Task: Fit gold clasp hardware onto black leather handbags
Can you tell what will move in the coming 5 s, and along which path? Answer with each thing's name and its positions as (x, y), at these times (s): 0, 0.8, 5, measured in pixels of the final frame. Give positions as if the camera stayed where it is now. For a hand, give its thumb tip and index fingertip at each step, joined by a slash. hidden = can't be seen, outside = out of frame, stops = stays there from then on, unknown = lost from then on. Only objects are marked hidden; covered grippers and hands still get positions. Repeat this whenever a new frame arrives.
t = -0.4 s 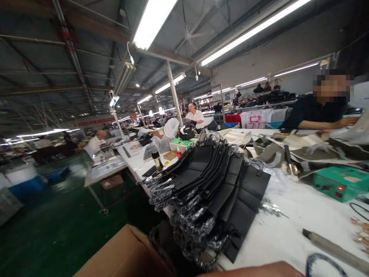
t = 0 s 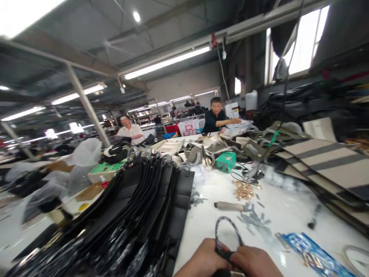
black leather handbag: (228, 268) outside outside
left hand: (233, 273)/(233, 262) outside/(226, 261) unknown
right hand: (235, 270)/(235, 269) outside/(265, 256) outside

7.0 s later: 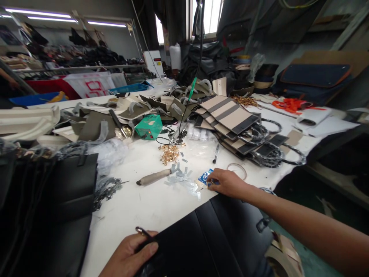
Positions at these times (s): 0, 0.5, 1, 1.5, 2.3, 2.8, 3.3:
black leather handbag: (210, 240) (212, 249) (203, 269) (200, 269) (198, 268) (201, 268) (205, 268)
small gold clasp piece: (210, 182) (201, 177) (161, 241) (158, 239) (149, 246) stops
left hand: (159, 241)/(166, 238) (157, 230)/(157, 245) (153, 234)/(146, 252) (153, 232)/(152, 246) stops
right hand: (211, 187)/(208, 182) (199, 186)/(198, 178) (165, 246)/(162, 227) (162, 239)/(160, 222) (158, 243)/(148, 248) (159, 247)/(152, 254) (159, 244)/(159, 246)

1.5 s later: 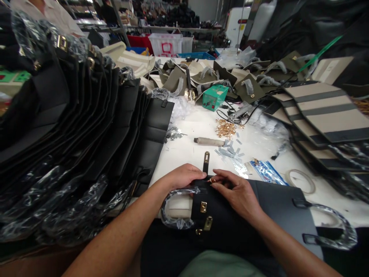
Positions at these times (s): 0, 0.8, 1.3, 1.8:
right hand: (214, 184)/(212, 172) (211, 183)/(201, 182) (208, 187)/(202, 188) (209, 185)/(207, 187)

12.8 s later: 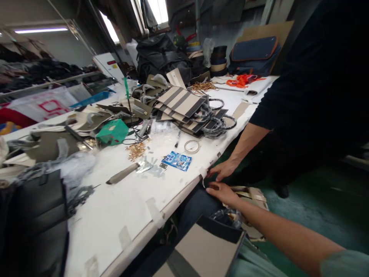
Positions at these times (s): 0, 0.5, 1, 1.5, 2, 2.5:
black leather handbag: hidden hidden outside outside (105, 237) (125, 220)
beige strap strip: (204, 182) (201, 180) (191, 188) hidden hidden hidden
right hand: (207, 190)/(206, 188) (209, 201)/(206, 197) (189, 221)/(186, 216) (120, 239)/(122, 237) (118, 222)/(118, 217) (120, 187)/(125, 184)

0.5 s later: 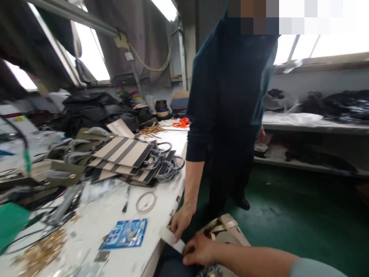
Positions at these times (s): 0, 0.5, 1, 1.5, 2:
beige strap strip: (172, 240) (152, 270) hidden hidden hidden
right hand: (186, 270)/(182, 264) outside outside outside outside

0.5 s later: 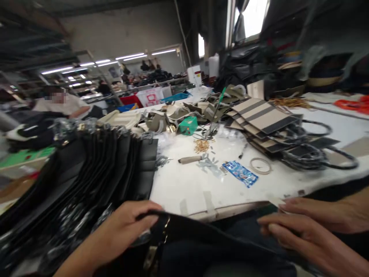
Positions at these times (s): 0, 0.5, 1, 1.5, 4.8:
black leather handbag: (210, 248) (196, 218) (203, 194) (217, 192) hidden
beige strap strip: (277, 203) hidden hidden hidden (293, 191)
left hand: (158, 219)/(163, 220) (166, 190)/(170, 190) (149, 168)/(148, 159) (175, 183)/(193, 194) unknown
right hand: (270, 233)/(260, 226) (210, 203)/(206, 202) (216, 190)/(210, 186) (232, 167)/(223, 166) (291, 181)/(291, 179)

